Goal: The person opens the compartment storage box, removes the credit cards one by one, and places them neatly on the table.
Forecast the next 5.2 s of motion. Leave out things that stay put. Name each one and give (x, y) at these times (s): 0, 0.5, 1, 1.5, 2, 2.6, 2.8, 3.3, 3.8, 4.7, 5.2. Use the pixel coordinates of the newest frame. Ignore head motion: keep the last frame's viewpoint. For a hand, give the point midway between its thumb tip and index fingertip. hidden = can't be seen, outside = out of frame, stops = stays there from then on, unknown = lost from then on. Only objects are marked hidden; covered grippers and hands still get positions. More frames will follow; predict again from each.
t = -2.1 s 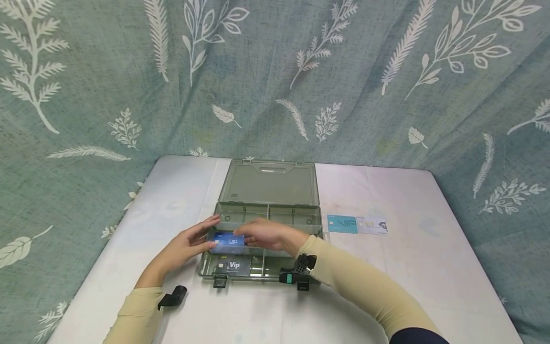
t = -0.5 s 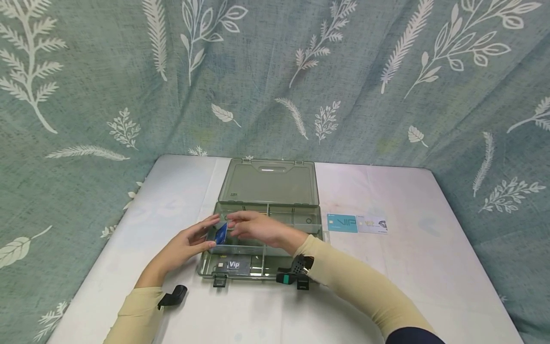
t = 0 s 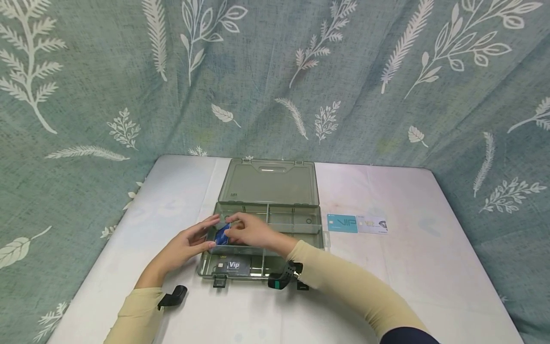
blue VIP card: (223, 235) (223, 235) (225, 236) (229, 235) (234, 234) (245, 234) (247, 234) (256, 234) (268, 234) (287, 234) (301, 236)
right hand: (216, 227) (216, 229) (219, 230) (224, 229) (230, 228) (242, 228) (245, 228) (255, 227) (267, 227) (287, 228) (300, 229)

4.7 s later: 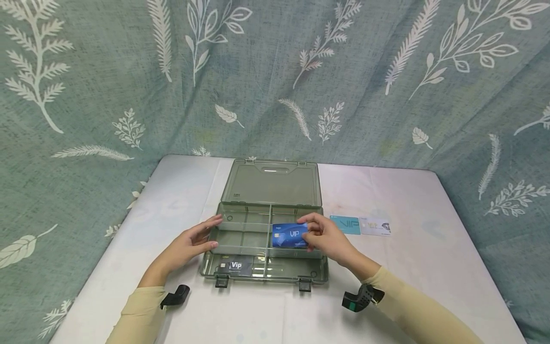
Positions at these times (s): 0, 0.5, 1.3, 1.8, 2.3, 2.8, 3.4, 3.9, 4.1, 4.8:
blue VIP card: (290, 235) (304, 238) (335, 233) (349, 234) (350, 243) (346, 245) stops
right hand: (289, 229) (303, 230) (334, 227) (349, 226) (349, 235) (343, 239) stops

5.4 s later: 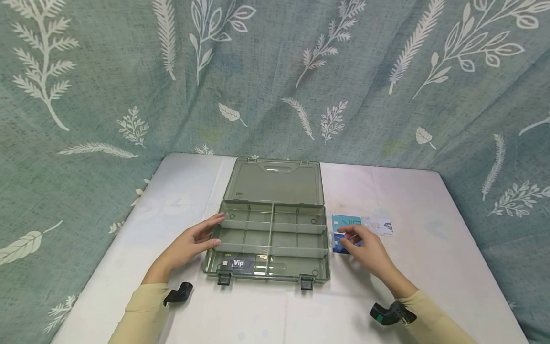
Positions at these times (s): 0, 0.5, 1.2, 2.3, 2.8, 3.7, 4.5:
right hand: (328, 236) (311, 240) (296, 242) (267, 248) (252, 251) (238, 254) (228, 256)

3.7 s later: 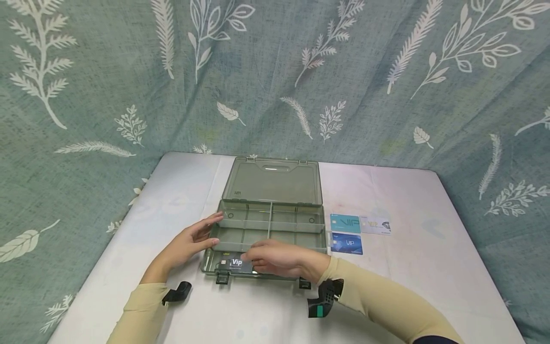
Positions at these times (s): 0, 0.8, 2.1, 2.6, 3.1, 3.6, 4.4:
black VIP card: (235, 262) (227, 262) (225, 260) stops
right hand: (236, 253) (226, 255) (228, 250) (225, 247) (219, 247) (213, 248) (215, 250)

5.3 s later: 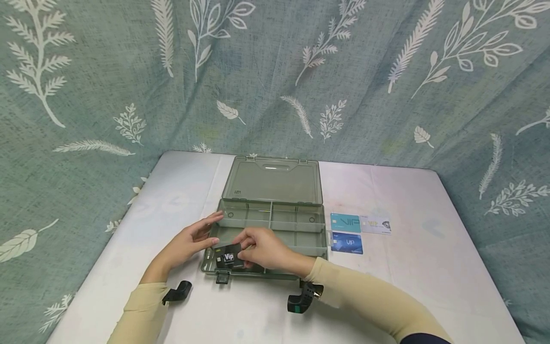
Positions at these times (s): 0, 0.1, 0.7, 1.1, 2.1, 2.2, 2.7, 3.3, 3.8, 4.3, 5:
black VIP card: (229, 257) (231, 257) (244, 255) (249, 253) (268, 250) (271, 249) (289, 246) (306, 243) (321, 242) (340, 242) (368, 242)
right hand: (226, 250) (228, 249) (241, 247) (249, 244) (269, 241) (272, 240) (289, 236) (307, 234) (321, 235) (341, 235) (369, 235)

